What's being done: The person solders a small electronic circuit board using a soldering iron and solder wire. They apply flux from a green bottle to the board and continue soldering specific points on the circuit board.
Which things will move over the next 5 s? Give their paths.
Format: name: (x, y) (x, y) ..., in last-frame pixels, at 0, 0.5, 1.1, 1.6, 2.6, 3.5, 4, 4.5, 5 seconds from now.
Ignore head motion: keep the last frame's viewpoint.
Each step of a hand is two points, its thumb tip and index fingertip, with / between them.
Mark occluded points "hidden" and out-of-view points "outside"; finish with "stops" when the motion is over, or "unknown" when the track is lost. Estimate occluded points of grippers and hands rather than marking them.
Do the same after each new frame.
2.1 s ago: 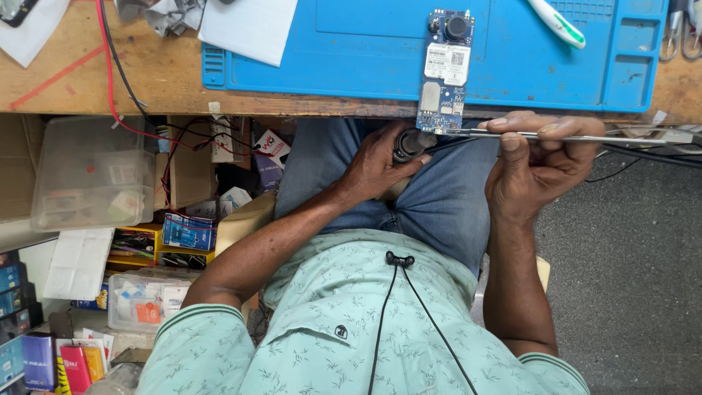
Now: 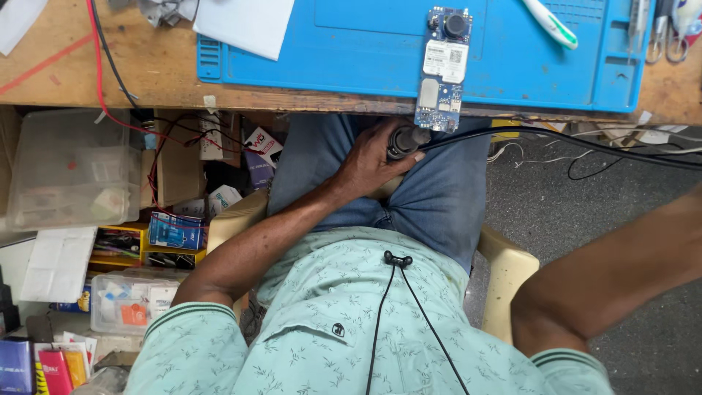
long metal tweezers: hidden (562, 130) (533, 145) (533, 144) (536, 139) (535, 139) (535, 140) (535, 140) (548, 143)

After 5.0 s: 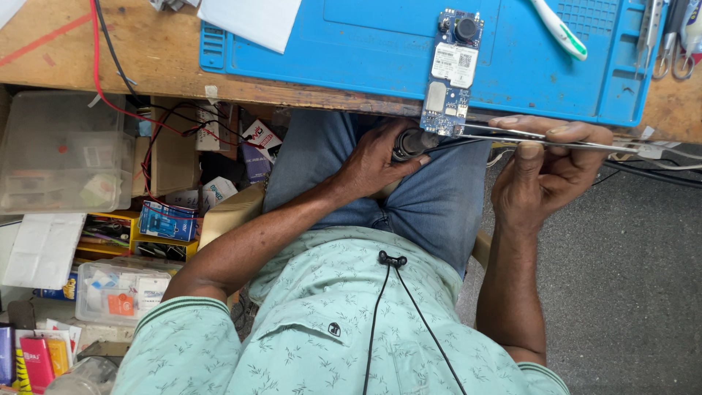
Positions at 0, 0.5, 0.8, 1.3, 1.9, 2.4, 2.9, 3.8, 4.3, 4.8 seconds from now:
long metal tweezers: (548, 140) (543, 140) (542, 141) (540, 142) (532, 143) (529, 144) (529, 144) (531, 144) (531, 143) (542, 142)
right hand: (532, 141)/(558, 133) (526, 140)/(552, 132) (524, 139)/(550, 133) (522, 141)/(548, 133) (512, 140)/(538, 134) (509, 143)/(536, 135) (510, 142)/(537, 137) (511, 143)/(538, 137) (512, 141)/(538, 135) (525, 145)/(550, 138)

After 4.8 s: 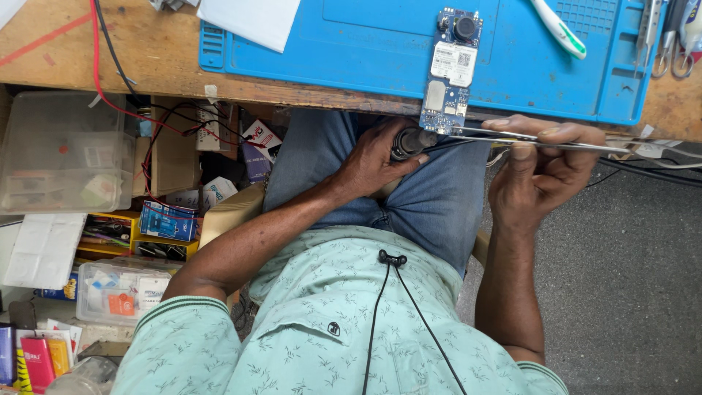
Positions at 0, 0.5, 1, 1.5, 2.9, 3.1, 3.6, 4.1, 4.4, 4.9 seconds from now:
long metal tweezers: (542, 142) (596, 131) (561, 138) (536, 142) (536, 138) stops
right hand: (525, 145)/(551, 137) (591, 138)/(618, 112) (525, 139)/(578, 129) (493, 141)/(541, 134) (489, 135)/(535, 134) (490, 135)/(536, 133) (505, 139)/(556, 130) (505, 137)/(558, 128) (505, 138)/(555, 129) (501, 136)/(549, 131)

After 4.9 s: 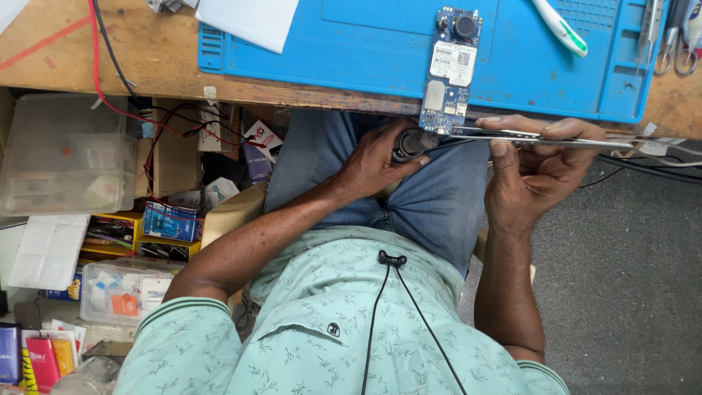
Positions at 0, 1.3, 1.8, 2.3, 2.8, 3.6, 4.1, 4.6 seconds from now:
long metal tweezers: (542, 138) (534, 140) (513, 142) stops
black hot air gun handpiece: (412, 144) (412, 144) (400, 145) (396, 144) stops
left hand: (426, 163)/(420, 130) (425, 163)/(420, 130) (415, 163)/(413, 128) stops
right hand: (501, 136)/(549, 131) (491, 139)/(540, 132) (474, 138)/(516, 134) (467, 141)/(507, 137) stops

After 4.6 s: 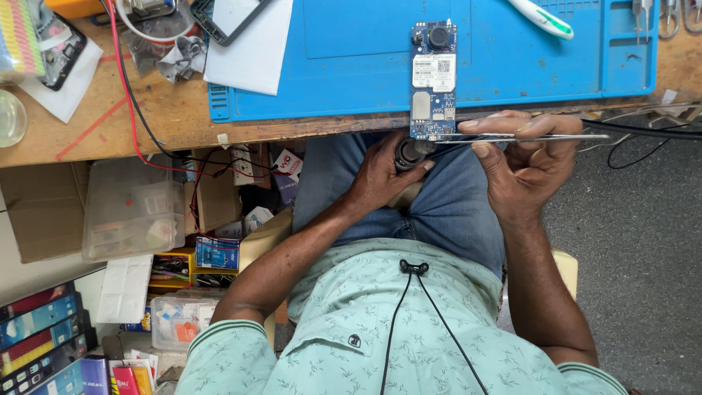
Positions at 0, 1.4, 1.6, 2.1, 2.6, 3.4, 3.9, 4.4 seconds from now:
right hand: (479, 139)/(521, 134) (480, 137)/(521, 128) (480, 135)/(520, 130) (481, 136)/(524, 131) (483, 136)/(527, 130) (491, 138)/(538, 126) (488, 140)/(533, 132) (486, 137)/(528, 134)

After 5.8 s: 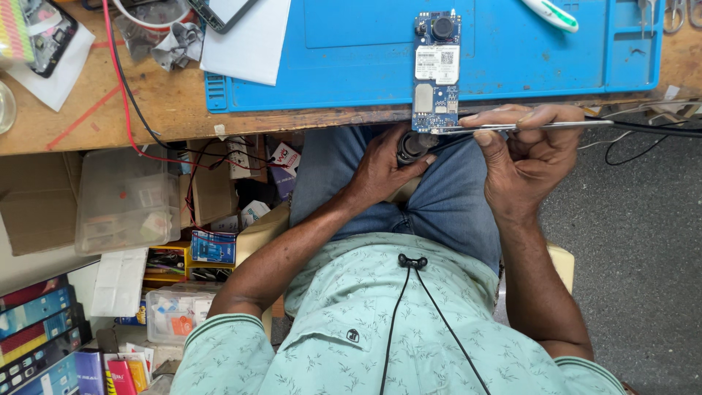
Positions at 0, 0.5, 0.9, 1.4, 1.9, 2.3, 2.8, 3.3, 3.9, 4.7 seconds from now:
right hand: (484, 129)/(522, 123) (486, 134)/(532, 122) (482, 133)/(524, 127) (484, 129)/(525, 128) (485, 126)/(523, 124) (485, 129)/(526, 123) (493, 134)/(540, 124) (493, 132)/(542, 122) (491, 134)/(536, 124) (489, 127)/(530, 124)

